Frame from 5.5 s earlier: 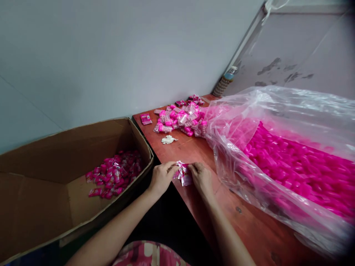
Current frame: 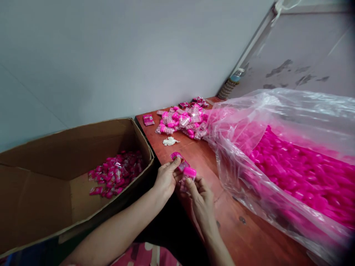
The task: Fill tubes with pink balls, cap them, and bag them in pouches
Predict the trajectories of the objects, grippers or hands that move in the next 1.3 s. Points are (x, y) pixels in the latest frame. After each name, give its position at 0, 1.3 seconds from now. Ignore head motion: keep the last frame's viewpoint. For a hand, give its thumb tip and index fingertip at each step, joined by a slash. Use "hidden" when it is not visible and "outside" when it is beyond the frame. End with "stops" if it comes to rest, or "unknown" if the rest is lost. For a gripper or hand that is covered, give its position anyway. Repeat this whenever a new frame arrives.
left hand: (180, 158)/(179, 161) (191, 175)/(190, 178)

